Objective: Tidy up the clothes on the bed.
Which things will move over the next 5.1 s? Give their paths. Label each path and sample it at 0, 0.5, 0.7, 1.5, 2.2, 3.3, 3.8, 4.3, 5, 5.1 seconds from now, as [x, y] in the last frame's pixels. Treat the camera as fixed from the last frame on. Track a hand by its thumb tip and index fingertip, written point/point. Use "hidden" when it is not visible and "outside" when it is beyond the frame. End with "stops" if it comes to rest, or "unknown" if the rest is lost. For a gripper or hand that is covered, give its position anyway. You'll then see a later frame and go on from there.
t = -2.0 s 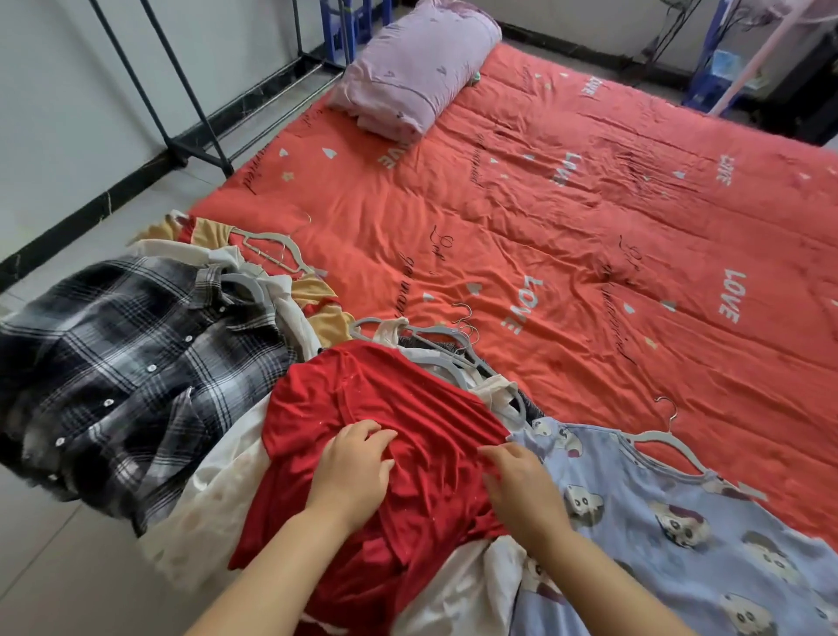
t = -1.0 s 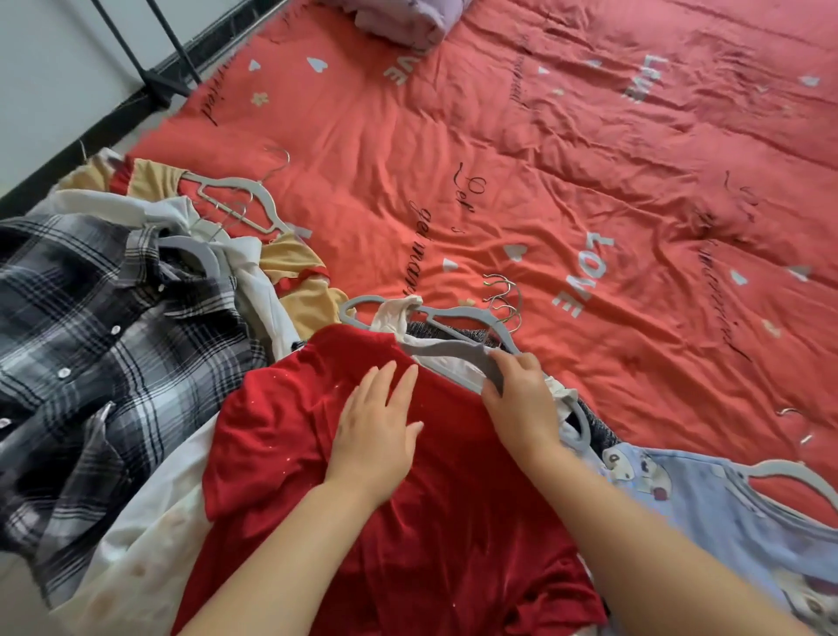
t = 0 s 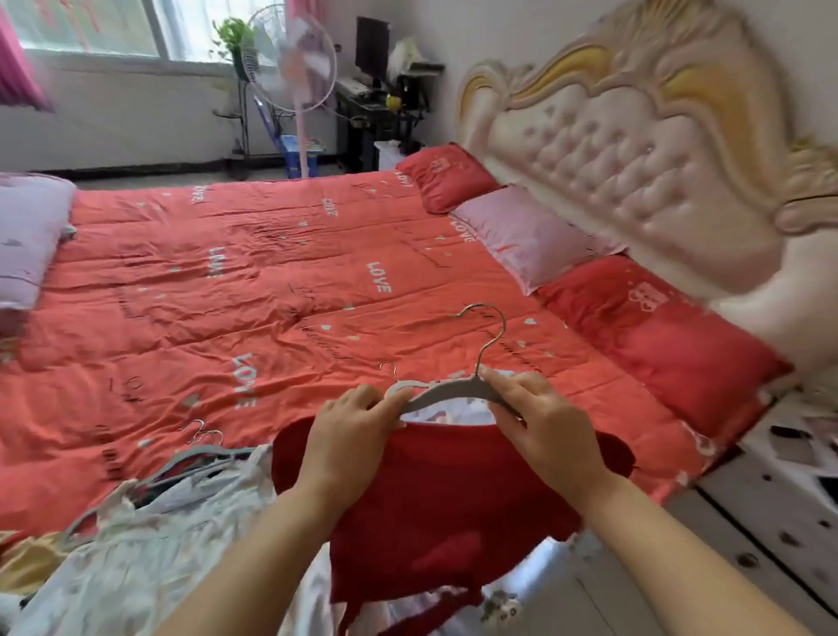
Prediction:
red short-sleeved top on hanger: [445, 498] [641, 473] [635, 449] [562, 452] [546, 415] stops
cream floral sleeveless top on hanger: [170, 564] [170, 564] [170, 564] [170, 564] [170, 564] [170, 564] outside [238, 631] outside outside
left hand: [398, 418]/[411, 388] [621, 371]/[631, 350] [621, 356]/[629, 340] [534, 372]/[531, 352] [470, 397]/[465, 376] [190, 529]/[186, 497] [179, 528]/[169, 505] [130, 509]/[109, 479] [40, 609]/[19, 539] outside/[60, 570]
right hand: [491, 403]/[483, 359] [698, 365]/[693, 326] [677, 349]/[669, 316] [562, 359]/[555, 347] [502, 398]/[490, 390] [238, 484]/[233, 473] [228, 463]/[235, 450] [204, 446]/[192, 418] [285, 536]/[270, 472] [328, 574]/[316, 503]

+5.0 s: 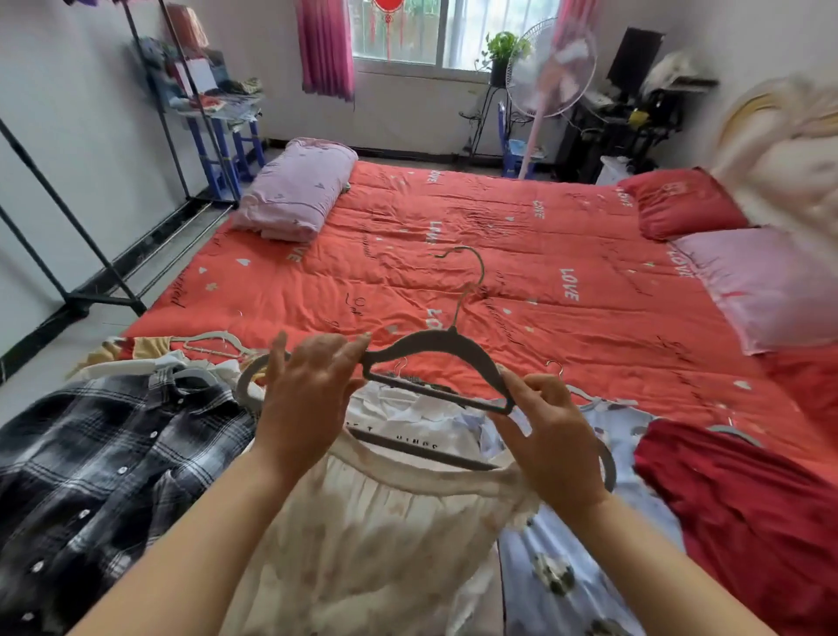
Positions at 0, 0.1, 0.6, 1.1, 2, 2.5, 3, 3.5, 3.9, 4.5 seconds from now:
cream floral sleeveless top on hanger: [373, 557] [393, 607] outside outside [597, 460] [576, 479] [579, 492] stops
left hand: [358, 375]/[362, 330] [373, 395]/[387, 351] [655, 479]/[664, 422] [688, 417]/[693, 381] [550, 370]/[545, 357] [528, 395]/[528, 376] [529, 393]/[525, 387] [497, 393]/[496, 379] [411, 429]/[411, 398] [286, 478]/[293, 441]
right hand: [492, 413]/[499, 362] [525, 449]/[534, 394] outside outside [611, 382]/[605, 358] [578, 404]/[576, 386] [575, 417]/[567, 398] [558, 409]/[549, 386] [494, 445]/[483, 416] [384, 498]/[377, 459]

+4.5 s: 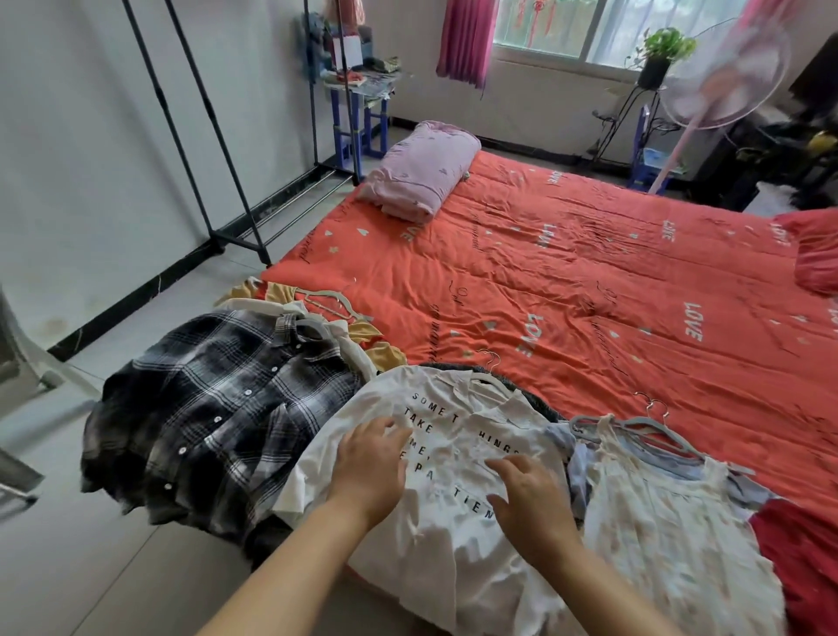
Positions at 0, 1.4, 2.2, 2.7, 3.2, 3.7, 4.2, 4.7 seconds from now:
black and white plaid shirt on hanger: [216, 413] [216, 413] [250, 403] [217, 371] [146, 432] [228, 571] [408, 539] [435, 455]
left hand: [407, 444]/[414, 412] [269, 321]/[281, 308] [271, 324]/[275, 294] [229, 275]/[241, 260] [172, 325]/[203, 294] [252, 418]/[294, 377] [416, 394]/[451, 366] [436, 338]/[465, 319]
right hand: [486, 489]/[483, 451] [311, 332]/[321, 326] [299, 318]/[303, 312] [255, 289]/[260, 274] [201, 356]/[215, 324] [316, 470]/[346, 418] [496, 428]/[509, 384] [498, 355]/[507, 330]

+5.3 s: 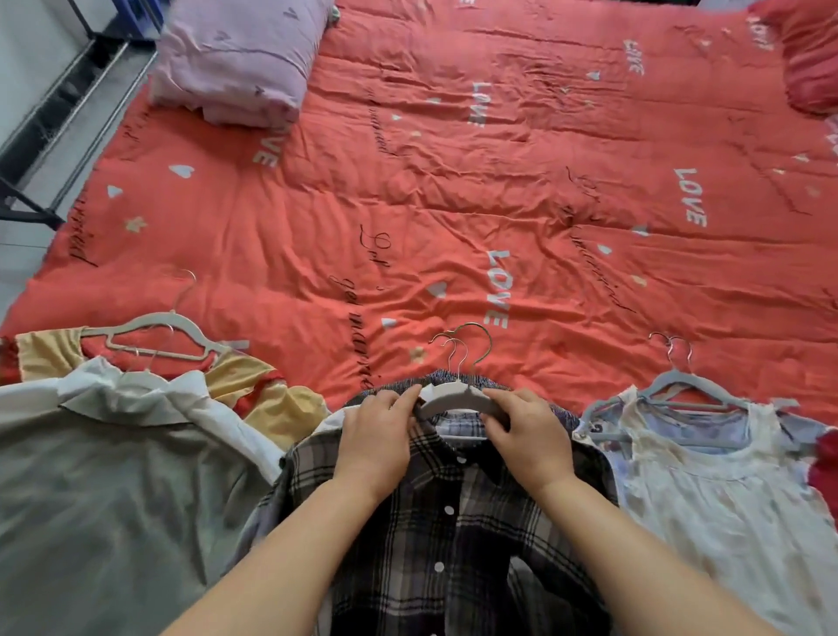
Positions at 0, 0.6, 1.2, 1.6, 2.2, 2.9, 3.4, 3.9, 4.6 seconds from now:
black and white plaid shirt on hanger: [445, 551] [435, 565] [443, 509] stops
olive green collared shirt on hanger: [105, 525] [105, 525] [105, 525] [105, 525] [60, 569] outside hidden hidden hidden
left hand: [408, 409]/[416, 367] [380, 437]/[387, 402] [182, 464]/[196, 420] [80, 528]/[98, 490] [38, 543]/[52, 501] outside unknown
right hand: [484, 410]/[482, 383] [446, 457]/[443, 433] [265, 457]/[267, 435] [170, 450]/[182, 421] [146, 469]/[137, 432] outside unknown

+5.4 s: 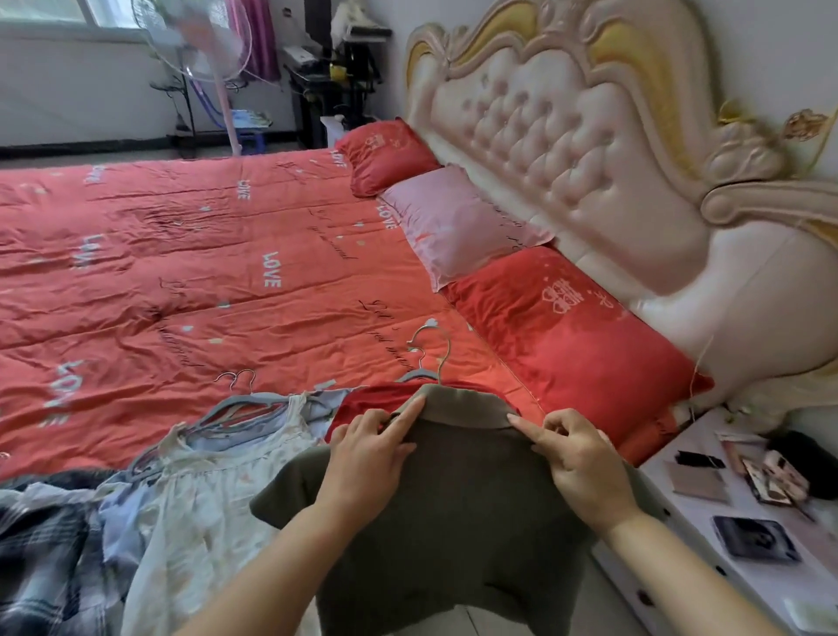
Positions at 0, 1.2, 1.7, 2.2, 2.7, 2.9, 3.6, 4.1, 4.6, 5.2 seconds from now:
olive green collared shirt on hanger: [452, 511] [423, 446] stops
left hand: [411, 442]/[414, 386] [396, 398]/[387, 373] [343, 403]/[329, 377] outside/[43, 619] outside outside unknown
right hand: [542, 452]/[512, 410] [441, 388]/[430, 380] [393, 391]/[373, 381] [185, 574]/[159, 546] outside outside outside outside outside outside

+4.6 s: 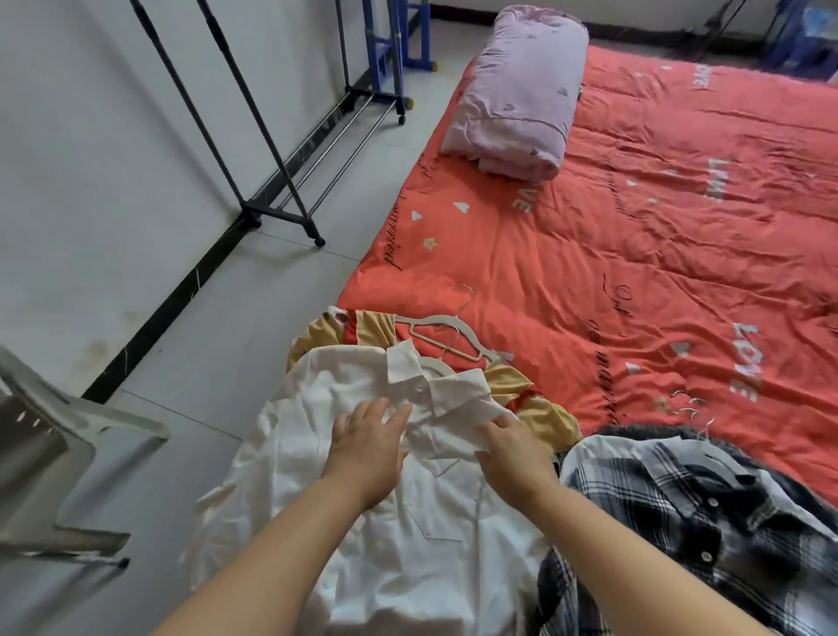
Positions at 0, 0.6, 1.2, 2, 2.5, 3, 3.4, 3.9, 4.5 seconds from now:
plain white collared shirt on hanger: [393, 505] [389, 451] [381, 448] hidden hidden hidden hidden outside [787, 631]
left hand: [410, 433]/[411, 390] [414, 376]/[413, 340] [396, 369]/[398, 327] outside unknown
right hand: [475, 443]/[472, 423] [450, 366]/[448, 365] [446, 357]/[435, 345] outside unknown

